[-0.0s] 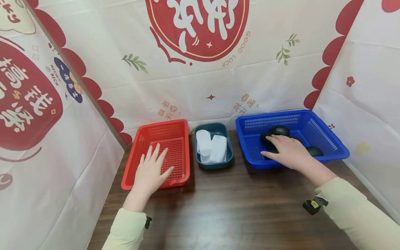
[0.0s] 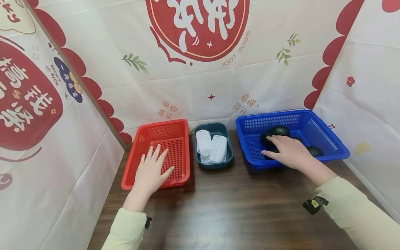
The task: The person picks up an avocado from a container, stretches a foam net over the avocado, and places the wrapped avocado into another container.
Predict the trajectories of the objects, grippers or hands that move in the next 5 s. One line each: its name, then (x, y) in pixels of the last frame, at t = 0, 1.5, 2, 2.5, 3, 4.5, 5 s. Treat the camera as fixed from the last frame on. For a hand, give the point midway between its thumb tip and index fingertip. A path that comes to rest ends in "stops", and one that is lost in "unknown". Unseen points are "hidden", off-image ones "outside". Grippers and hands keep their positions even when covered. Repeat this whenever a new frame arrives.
dark green avocado: hidden hidden (267, 151) (267, 145) (256, 145) (221, 176) (219, 177)
left hand: (177, 159) (215, 168) (219, 171) (224, 172) (227, 174) (217, 177) (216, 177)

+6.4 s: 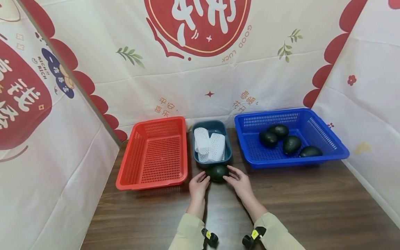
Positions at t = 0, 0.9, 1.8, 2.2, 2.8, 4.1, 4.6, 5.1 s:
white foam net: (201, 139) (201, 139) (203, 140) (211, 143) (218, 149) (209, 175) (204, 174) (204, 174)
left hand: (214, 174) (217, 171) (217, 174) (215, 175) (211, 169) (210, 166) (206, 168) (206, 169)
right hand: (232, 171) (224, 163) (218, 154) (225, 149) (235, 150) (232, 166) (231, 170) (227, 172)

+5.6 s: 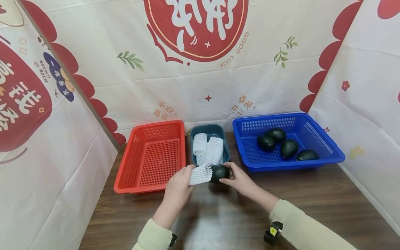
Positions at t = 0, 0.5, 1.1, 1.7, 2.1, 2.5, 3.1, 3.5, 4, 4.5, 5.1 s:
dark green avocado: (219, 174) (223, 163) (220, 167) (216, 171) (213, 173) (210, 175) (210, 176) (209, 175) (207, 176) stops
white foam net: (200, 175) (195, 172) (197, 174) (203, 176) (203, 177) (200, 177) (204, 177) (206, 176) stops
left hand: (203, 172) (200, 171) (203, 171) (208, 173) (207, 172) (206, 173) (210, 169) (213, 168) (214, 168) (217, 168) (215, 172)
right hand: (228, 172) (236, 159) (233, 162) (226, 169) (223, 172) (224, 174) (223, 177) (222, 176) (223, 178) (223, 178) (221, 180)

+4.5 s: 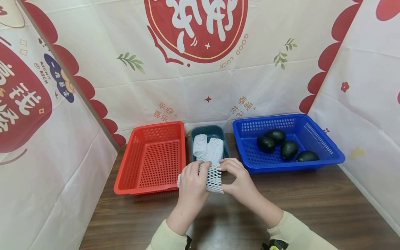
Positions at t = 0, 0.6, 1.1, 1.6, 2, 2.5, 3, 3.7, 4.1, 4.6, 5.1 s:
dark green avocado: (208, 178) (206, 179) (201, 178) (203, 180) (206, 177) (211, 168) (204, 169) (188, 171) (173, 164) (168, 164) (172, 171)
white foam net: (209, 179) (208, 180) (200, 178) (201, 178) (204, 174) (210, 164) (203, 164) (187, 166) (172, 159) (167, 160) (171, 166)
left hand: (217, 169) (215, 173) (209, 175) (212, 176) (205, 168) (207, 166) (205, 164) (195, 164) (180, 158) (175, 158) (179, 166)
right hand: (223, 178) (221, 181) (221, 172) (216, 170) (219, 173) (224, 171) (214, 173) (203, 176) (196, 176) (187, 186) (185, 185)

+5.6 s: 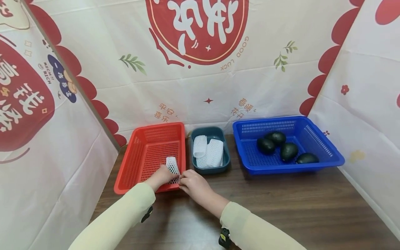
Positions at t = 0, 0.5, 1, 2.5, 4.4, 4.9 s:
left hand: (178, 172) (182, 175) (179, 173) (204, 159) (234, 173) (233, 173)
right hand: (185, 186) (184, 186) (184, 186) (247, 159) unknown

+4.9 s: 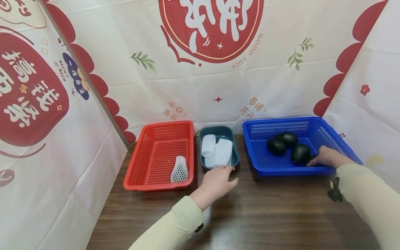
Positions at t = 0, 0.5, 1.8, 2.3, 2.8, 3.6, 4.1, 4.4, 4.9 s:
dark green avocado: hidden (311, 155) (269, 163) (253, 172) (244, 176) (229, 180) (225, 183) (224, 180) (224, 179)
left hand: (242, 174) (244, 173) (241, 179) (244, 179) (240, 178) (225, 182) (220, 183) (219, 181) (220, 179)

